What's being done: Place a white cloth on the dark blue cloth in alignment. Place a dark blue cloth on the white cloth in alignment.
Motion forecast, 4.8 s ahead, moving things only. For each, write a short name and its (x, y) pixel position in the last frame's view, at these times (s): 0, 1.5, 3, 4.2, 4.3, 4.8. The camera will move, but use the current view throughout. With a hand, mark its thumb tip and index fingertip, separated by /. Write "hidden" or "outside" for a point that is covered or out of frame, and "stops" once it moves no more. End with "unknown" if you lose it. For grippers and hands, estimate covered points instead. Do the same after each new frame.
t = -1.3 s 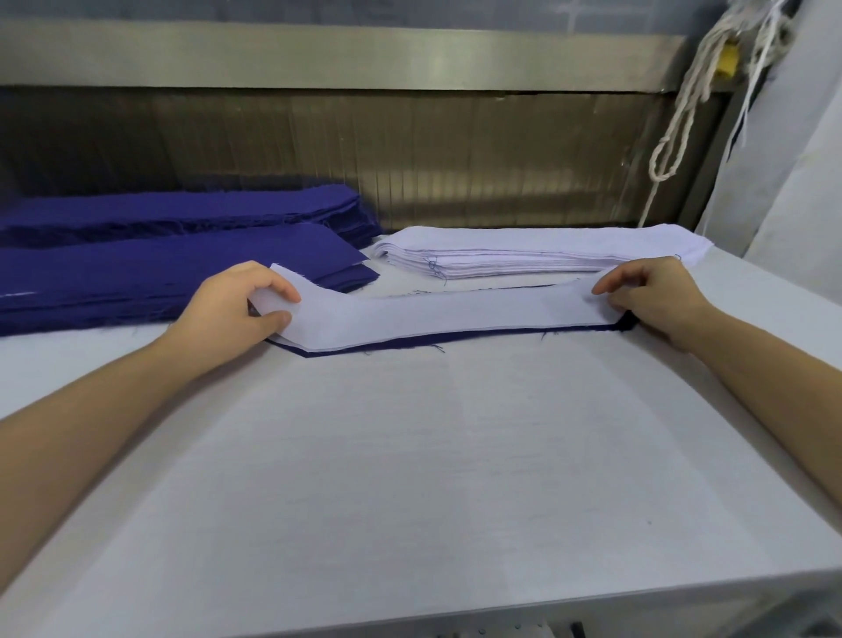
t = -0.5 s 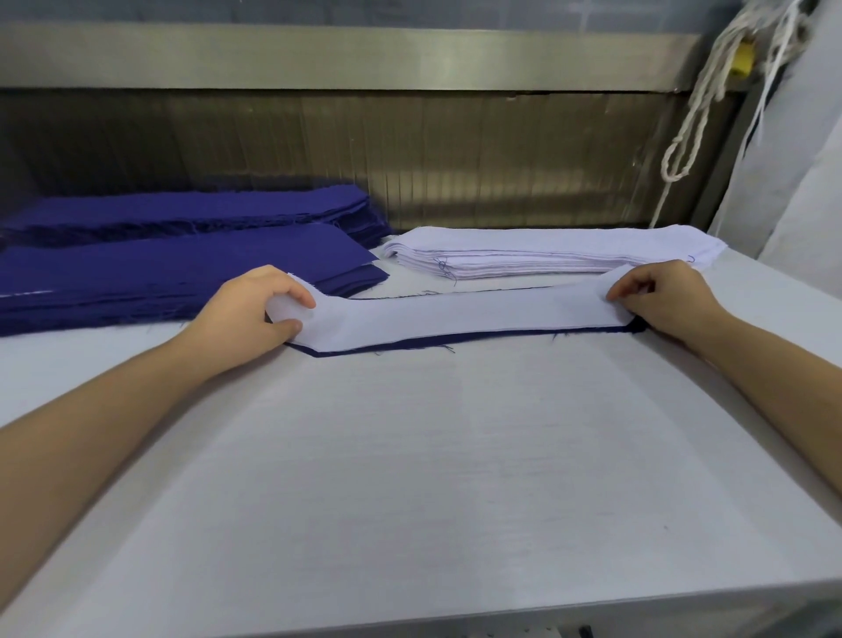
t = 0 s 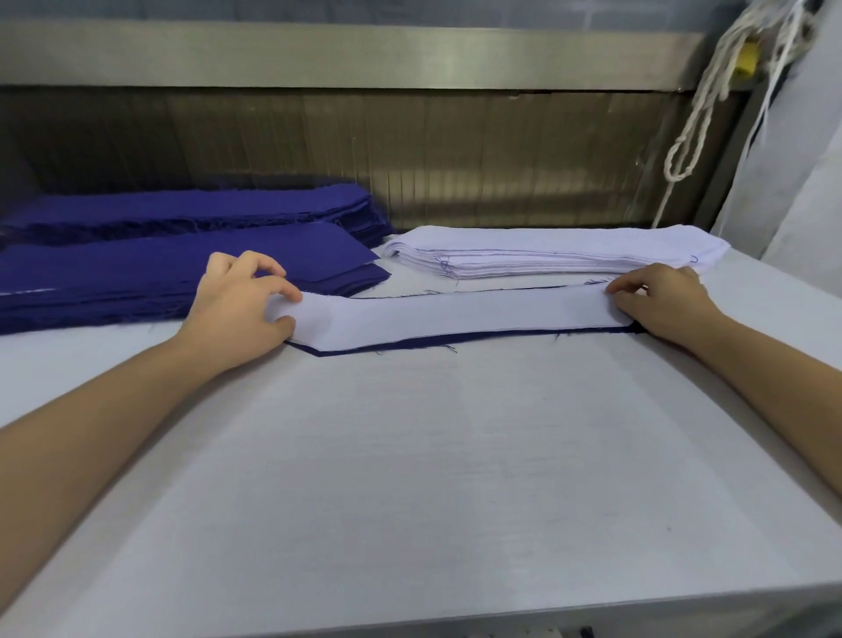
white cloth strip: (458, 313) (436, 326) (436, 326) (436, 326) (436, 326) hidden
dark blue cloth strip: (195, 205) (166, 200) (318, 198) (451, 300) (450, 300) (452, 308)
left hand: (290, 313)/(296, 291) (268, 210)/(270, 203) (227, 203)/(232, 199) (285, 285)/(302, 274) (280, 288)/(296, 275) (277, 302)/(299, 287)
right hand: (624, 291)/(607, 291) (320, 192)/(316, 192) (513, 202)/(509, 211) (619, 284)/(606, 274) (624, 285)/(605, 277) (635, 283)/(612, 283)

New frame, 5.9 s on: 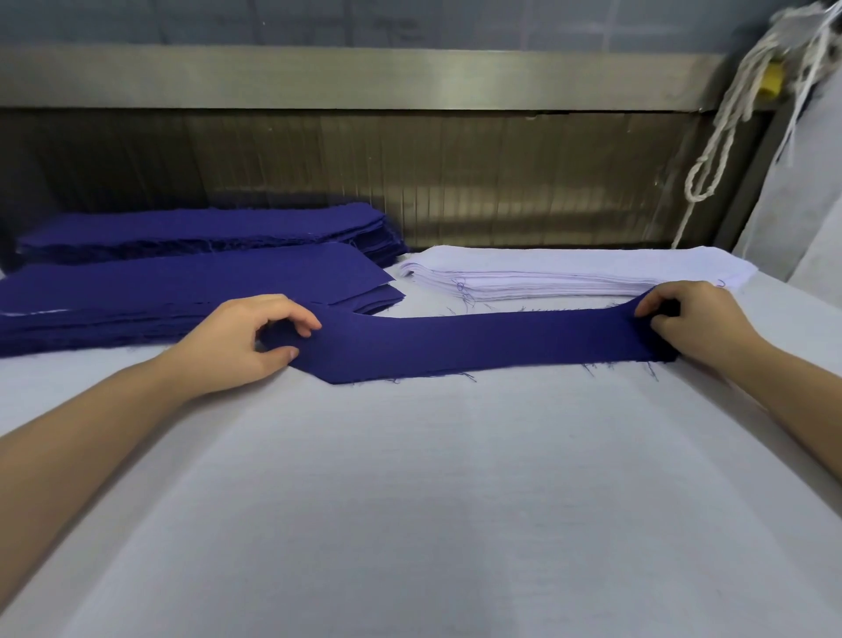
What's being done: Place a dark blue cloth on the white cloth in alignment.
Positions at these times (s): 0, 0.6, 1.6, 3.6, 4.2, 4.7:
dark blue cloth strip: (476, 342) (477, 342) (475, 336) (235, 286) (255, 287) (255, 287)
left hand: (293, 352)/(319, 327) (303, 332)/(309, 285) (301, 299)/(309, 295) outside (162, 238)/(166, 217) (180, 224)/(183, 222)
right hand: (665, 318)/(638, 316) (643, 315)/(667, 322) (646, 310)/(650, 302) (354, 235)/(362, 209) (325, 226)/(315, 221) (309, 222)/(312, 218)

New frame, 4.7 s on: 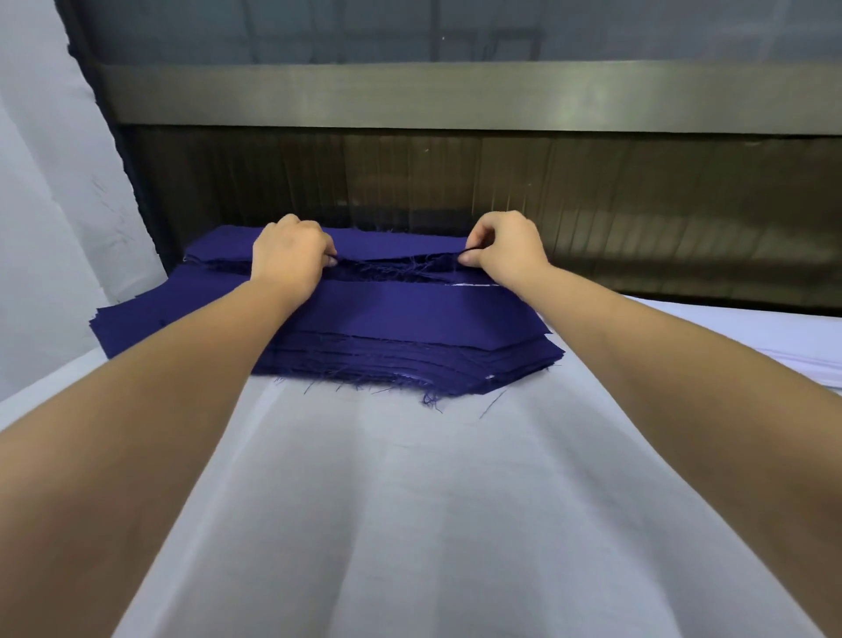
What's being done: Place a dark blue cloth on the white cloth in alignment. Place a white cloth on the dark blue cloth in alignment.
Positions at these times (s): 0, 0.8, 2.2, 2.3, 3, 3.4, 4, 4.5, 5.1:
dark blue cloth strip: (375, 246) (388, 244) (451, 246) (463, 247) (644, 400) (699, 445) (705, 454) (732, 459) (732, 459)
left hand: (329, 246)/(330, 243) (360, 245)/(364, 236) (328, 229)/(336, 216) (325, 232)/(336, 219) (449, 382)/(480, 371) (483, 420)/(525, 406) (538, 407)/(553, 390) (595, 331)/(594, 316) (603, 306)/(611, 298)
right hand: (459, 254)/(467, 251) (472, 225)/(462, 229) (631, 268)/(619, 274) (660, 274)/(649, 281) outside outside outside (703, 327)/(685, 299) (670, 316)/(636, 293)

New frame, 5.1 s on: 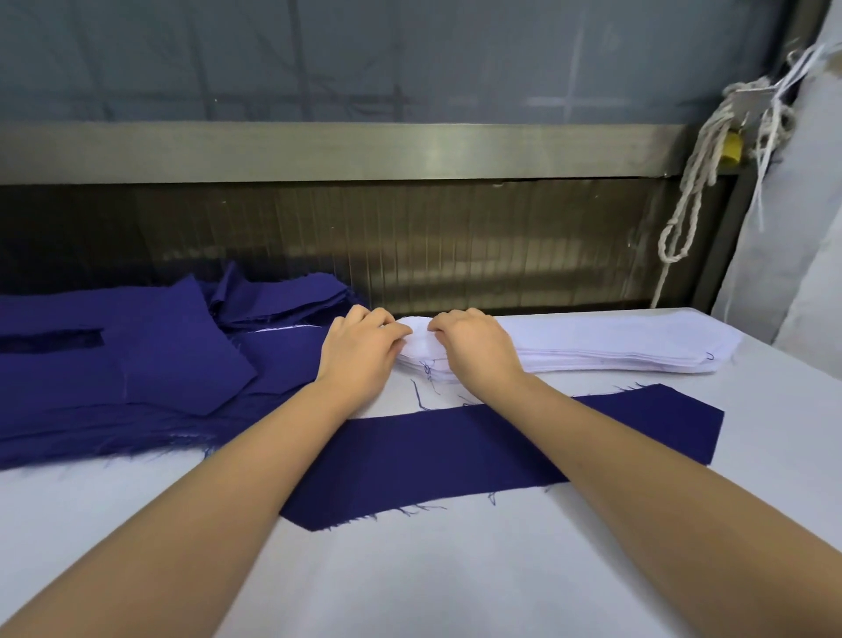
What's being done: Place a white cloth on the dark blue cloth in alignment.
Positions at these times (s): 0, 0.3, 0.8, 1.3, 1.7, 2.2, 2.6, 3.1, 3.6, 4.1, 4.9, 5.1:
white cloth strip: (566, 333) (566, 333) (567, 328) (565, 333) (564, 331) (512, 329) (498, 331) (499, 326) (481, 334) (492, 334) (471, 413) (477, 442)
left hand: (398, 331)/(410, 322) (391, 320)/(403, 314) (393, 321)/(397, 324) (413, 319)/(412, 312) (395, 308)/(400, 310) (364, 320)/(372, 322) (341, 327)/(351, 325) (329, 333)/(331, 344) (325, 335)/(335, 335) (345, 350)/(368, 334) (275, 400)/(291, 393) (278, 436)/(293, 428)
right hand: (453, 332)/(429, 315) (475, 341)/(436, 310) (454, 328)/(457, 333) (441, 314)/(443, 322) (462, 312)/(443, 302) (561, 325)/(543, 309) (569, 314)/(552, 298) (626, 306)/(605, 290) (604, 308)/(587, 297) (634, 314)/(610, 297) (673, 368)/(630, 351) (679, 401)/(638, 372)

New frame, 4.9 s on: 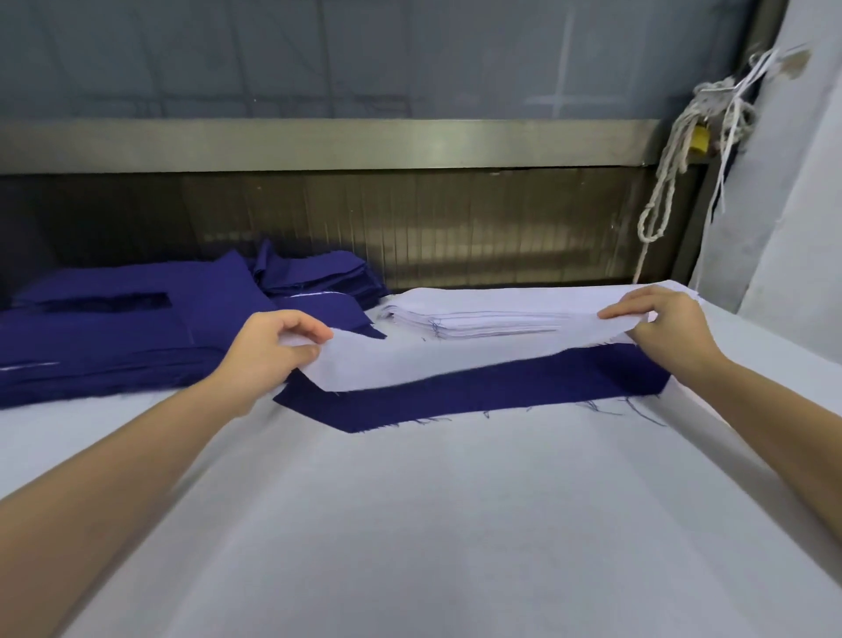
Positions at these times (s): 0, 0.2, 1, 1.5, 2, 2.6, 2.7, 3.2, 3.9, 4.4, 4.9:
white cloth strip: (471, 355) (475, 377) (472, 382) (480, 374) (479, 379) (479, 380) (479, 380) (484, 385) stops
white cloth strip: (533, 300) (533, 300) (533, 300) (533, 300) (533, 300) (533, 300) (533, 300) (533, 300) (561, 299) (564, 298) (577, 297)
left hand: (314, 345)/(329, 337) (318, 372)/(331, 364) (312, 389)/(327, 383) (322, 383)/(337, 382) (321, 394)/(336, 392) (323, 395)/(337, 392) (325, 396)/(338, 395) (337, 379)/(340, 382) (408, 307)/(415, 301) (426, 286)/(420, 272) (423, 272)/(418, 291)
right hand: (637, 323)/(603, 310) (641, 349)/(608, 326) (627, 357)/(605, 356) (665, 347)/(619, 342) (658, 354)/(616, 354) (651, 355)/(617, 359) (644, 354)/(616, 360) (621, 337)/(602, 328) (496, 291)/(488, 308) (481, 288)/(479, 296) (509, 287)/(499, 281)

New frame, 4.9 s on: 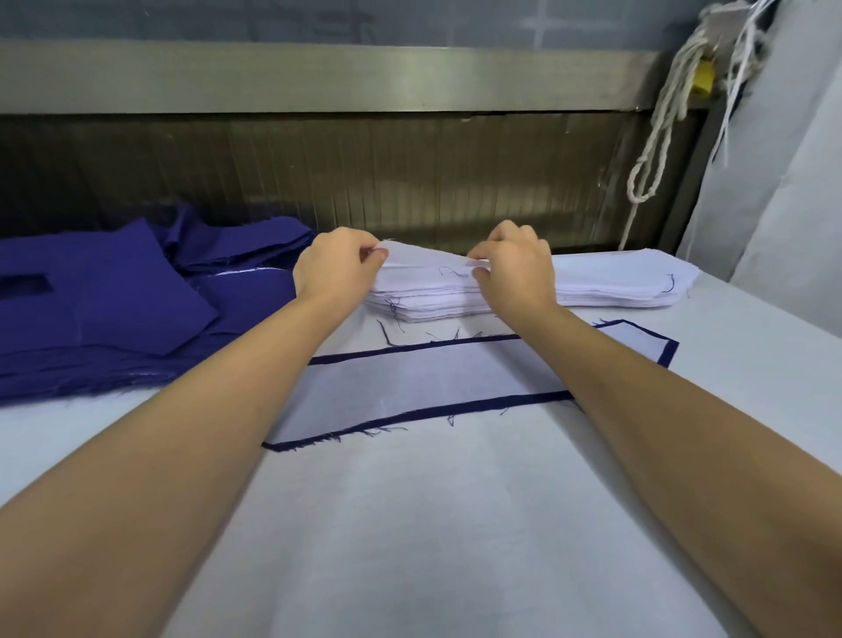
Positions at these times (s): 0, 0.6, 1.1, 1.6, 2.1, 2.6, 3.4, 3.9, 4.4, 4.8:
white cloth strip: (559, 268) (462, 274) (445, 330) (444, 354) (437, 354) (441, 374) stops
left hand: (377, 241)/(373, 264) (287, 274)/(291, 260) (252, 341)/(254, 314) (246, 329)/(255, 321) (216, 344)/(255, 336) (246, 386)/(265, 397) (262, 408)/(270, 408) (259, 402)/(266, 403) (250, 408)/(258, 406) (238, 390)/(239, 386)
right hand: (481, 258)/(470, 250) (586, 274)/(567, 264) (613, 313)/(585, 309) (642, 331)/(593, 322) (634, 334)/(589, 331) (622, 344)/(588, 343) (630, 335)/(591, 333) (636, 339)/(592, 334) (633, 339)/(592, 339) (606, 328)/(589, 337)

